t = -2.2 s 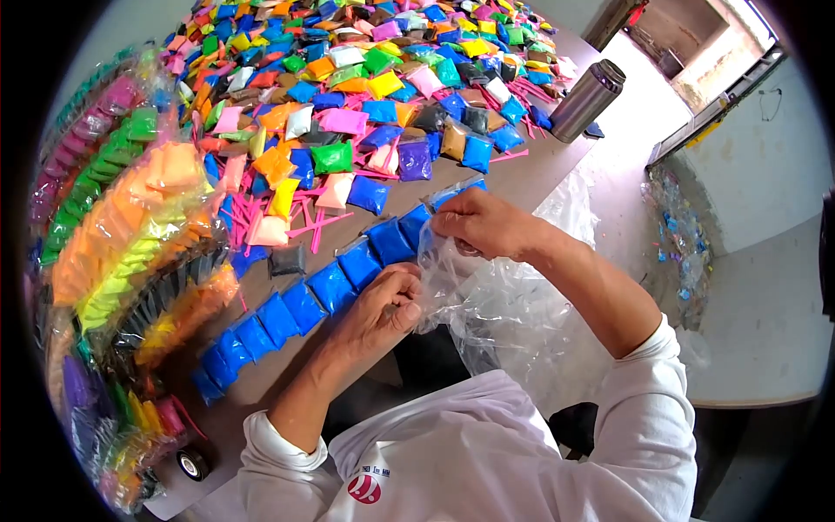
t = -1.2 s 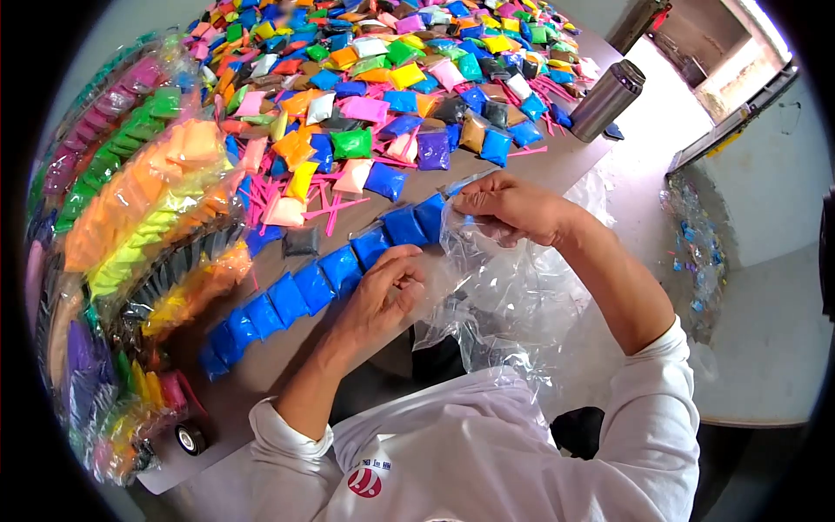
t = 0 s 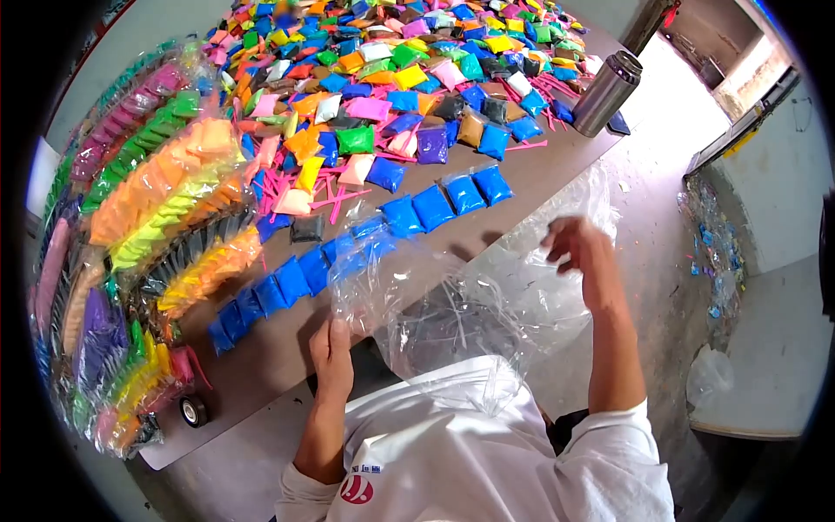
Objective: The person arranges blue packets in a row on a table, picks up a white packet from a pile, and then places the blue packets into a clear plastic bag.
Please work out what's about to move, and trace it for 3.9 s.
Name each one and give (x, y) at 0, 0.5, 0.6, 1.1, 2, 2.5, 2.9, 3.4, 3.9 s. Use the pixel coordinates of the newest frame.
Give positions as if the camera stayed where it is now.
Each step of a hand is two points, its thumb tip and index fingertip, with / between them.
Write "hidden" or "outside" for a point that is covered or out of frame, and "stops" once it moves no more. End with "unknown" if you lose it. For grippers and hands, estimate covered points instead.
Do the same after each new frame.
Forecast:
clear plastic bag: (431, 303) (445, 292) (443, 290) (436, 297) (439, 290) (441, 292) (440, 295) (443, 291) (461, 281)
left hand: (337, 318)/(357, 306) (348, 336)/(361, 325) (349, 337)/(363, 327) (356, 340)/(369, 335) (360, 341)/(370, 336) (362, 340)/(371, 338) (362, 343)/(371, 336) (364, 343)/(371, 342) (355, 340)/(370, 337)
right hand: (570, 222)/(543, 235) (543, 246)/(525, 252) (540, 241)/(523, 246) (517, 223)/(510, 226) (515, 223)/(509, 233) (522, 215)/(507, 229) (518, 229)/(510, 239) (522, 228)/(511, 238) (529, 260)/(532, 256)

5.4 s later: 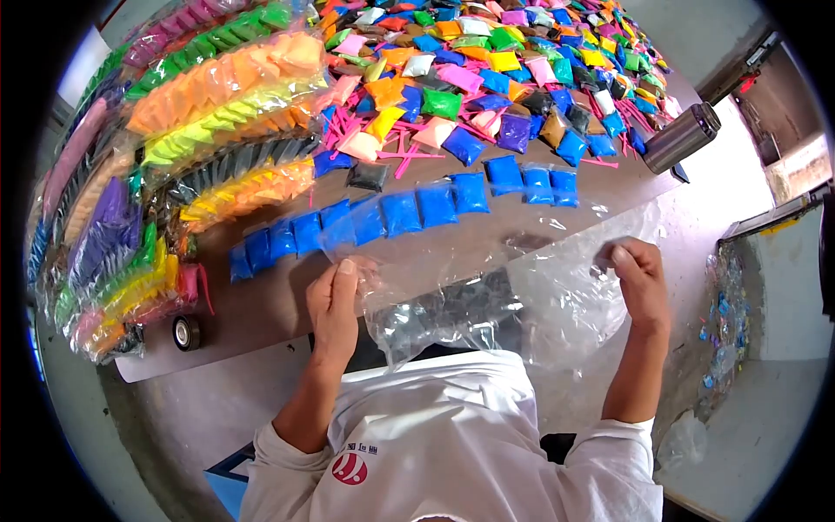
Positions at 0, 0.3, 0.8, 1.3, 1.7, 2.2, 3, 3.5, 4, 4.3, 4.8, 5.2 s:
clear plastic bag: (476, 277) (491, 277) (455, 272) (443, 298) (455, 300) (452, 326) (447, 315) (474, 329) (431, 315) (432, 285) (425, 284) (449, 283)
left hand: (348, 263)/(374, 271) (379, 267)/(400, 270) (370, 264)/(391, 268) (397, 273)/(412, 277) (422, 285)/(426, 284) (396, 296)/(407, 301) (387, 292)/(408, 302) (435, 309)/(442, 314) (340, 307)/(365, 324) (312, 298)/(339, 305) (355, 298)/(360, 270) (367, 291)/(374, 279)
right hand: (606, 265)/(595, 261) (575, 260)/(581, 230) (477, 317)/(477, 289) (469, 329)/(485, 302) (471, 352)/(468, 342) (464, 345)/(462, 354) (507, 354)/(502, 337) (467, 361)/(458, 345) (469, 371)/(479, 321) (461, 338)/(474, 276) (410, 303)/(396, 289) (396, 311)/(385, 299)

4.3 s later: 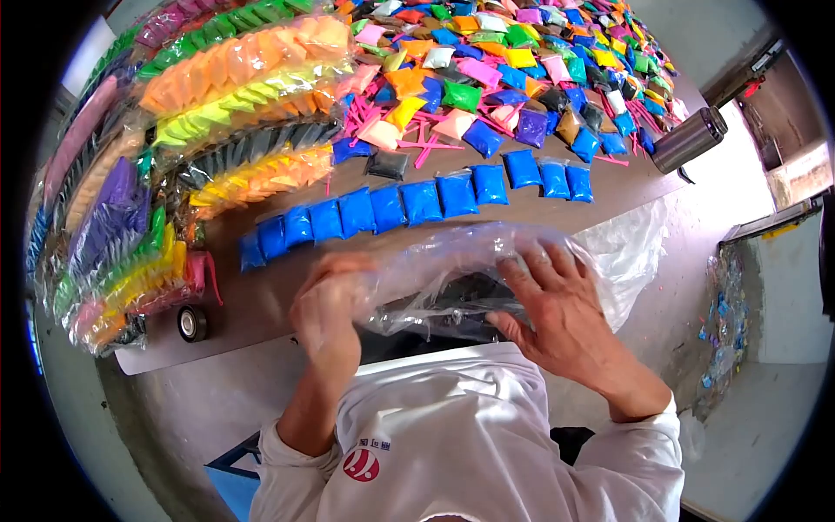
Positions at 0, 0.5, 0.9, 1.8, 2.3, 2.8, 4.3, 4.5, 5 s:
clear plastic bag: (463, 271) (451, 272) (472, 272) (476, 276) (474, 265) (474, 252) (455, 253) (458, 234) (462, 261)
blue packet: (579, 184) (579, 184) (579, 184) (581, 184) (595, 181) (558, 178) (433, 246) (439, 244) (442, 253)
blue packet: (553, 179) (553, 179) (553, 179) (553, 179) (553, 179) (553, 179) (425, 272) (426, 272) (428, 280)
left hand: (342, 283)/(367, 291) (383, 285)/(385, 257) (393, 278)/(399, 266) (373, 267)/(390, 274) (369, 263)/(387, 268) (374, 261)/(389, 262) (365, 273)/(382, 279) (378, 288)/(375, 288) (397, 295)/(385, 284)
right hand: (489, 325)/(501, 264) (432, 292)/(418, 277) (417, 300)/(405, 287) (588, 176)/(597, 185) (592, 176)/(594, 179) (550, 176)/(567, 164) (416, 267)/(433, 226) (416, 257)/(436, 229) (427, 259)/(442, 257)

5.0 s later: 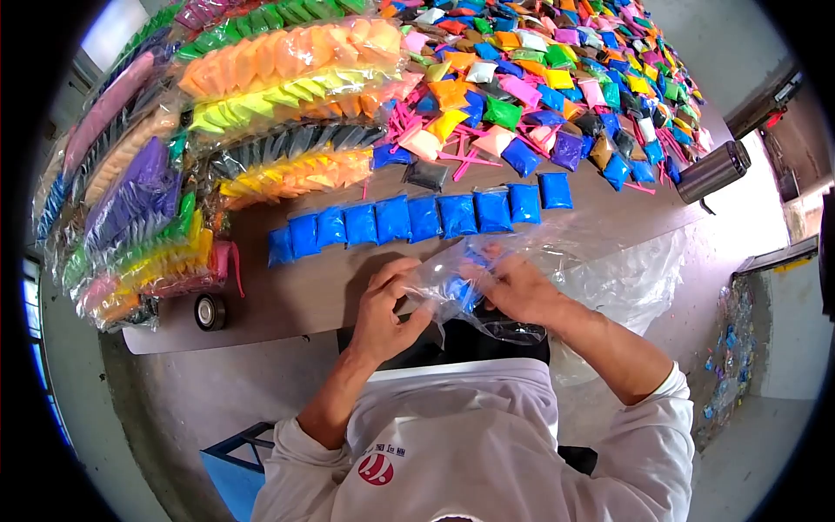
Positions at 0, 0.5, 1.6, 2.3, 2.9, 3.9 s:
clear plastic bag: (496, 277) (514, 263) (515, 260) (515, 263) stops
blue packet: (475, 268) (485, 267) (480, 272) (464, 278) (463, 281) (456, 277)
blue packet: (461, 292) (469, 285) (464, 281) (451, 286) (451, 287) (444, 284)
left hand: (429, 305)/(417, 293) (432, 306)/(420, 294) (445, 303)/(430, 295) (440, 303)/(428, 292) stops
right hand: (463, 272)/(475, 271) (473, 254)/(483, 264) (474, 288)/(482, 252) (469, 299)/(469, 269) (477, 299)/(480, 272) (468, 293)/(470, 269)

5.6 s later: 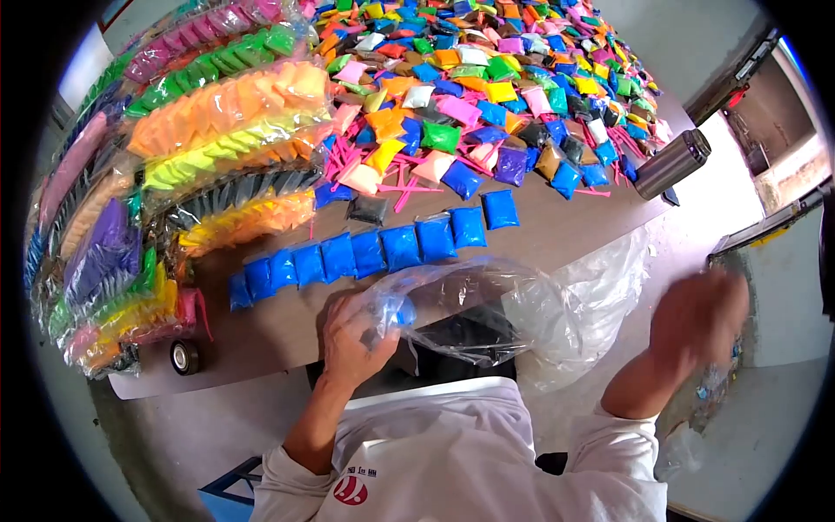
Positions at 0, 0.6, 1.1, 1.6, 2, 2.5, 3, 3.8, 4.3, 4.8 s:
clear plastic bag: (470, 311) (471, 315) (466, 315) (485, 306) (461, 317) (470, 308) (454, 309) (448, 312) (473, 301) (477, 310)
blue packet: (500, 209) (503, 220) (465, 228) (471, 228) (666, 280) (445, 316) (424, 302) stops
blue packet: (468, 227) (468, 227) (468, 227) (463, 246) (654, 307) (427, 333) (407, 316) (401, 311) stops
left hand: (392, 330)/(386, 309) (392, 332)/(382, 307) (393, 335)/(382, 307) (392, 333)/(382, 309) (394, 336)/(382, 313) (395, 337)/(381, 313) (395, 335)/(380, 319) (396, 335)/(377, 323) stops
right hand: (707, 288)/(685, 294) (502, 215)/(512, 201) (471, 237)/(474, 222) (479, 249)/(473, 214) (667, 294)/(659, 235) (447, 333)/(452, 292) (439, 339)/(427, 282) (441, 327)/(440, 300) (522, 149)/(507, 146) (442, 246)/(428, 215)

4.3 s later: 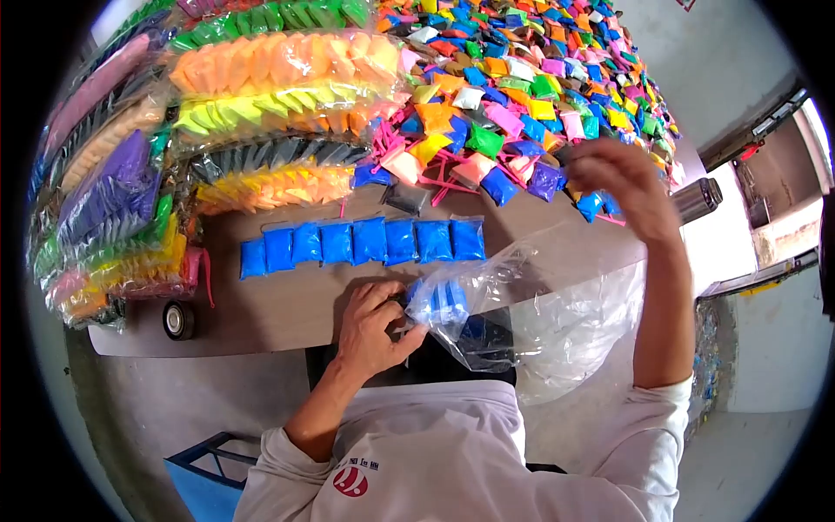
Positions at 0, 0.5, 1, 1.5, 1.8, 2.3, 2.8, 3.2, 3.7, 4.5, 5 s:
clear plastic bag: (502, 303) (504, 312) (502, 308) (495, 318) (499, 320) (491, 315) (490, 312) (493, 313) (500, 304) (481, 302) (476, 295)
blue packet: (467, 239) (469, 238) (466, 224) (448, 244) (549, 189) (525, 425) (488, 293) (480, 301) stops
blue packet: (433, 240) (433, 240) (433, 240) (438, 255) (536, 205) (508, 445) (474, 301) (468, 302) stops
left hand: (420, 328)/(400, 316) (419, 330)/(400, 313) (420, 332)/(399, 316) (418, 330)/(405, 308) (418, 327)/(408, 302) (421, 327)/(411, 301) (419, 327)/(403, 313) (420, 325)/(410, 301) (421, 326)/(401, 317) stops
right hand: (587, 171)/(571, 165) (477, 246)/(467, 214) (461, 232)/(457, 205) (445, 252)/(437, 218) (552, 193)/(549, 171) (537, 438)/(525, 404) (483, 303)/(495, 269) (484, 324)/(484, 287) (499, 359)/(498, 319) (406, 244)/(400, 222) (415, 239)/(410, 214)

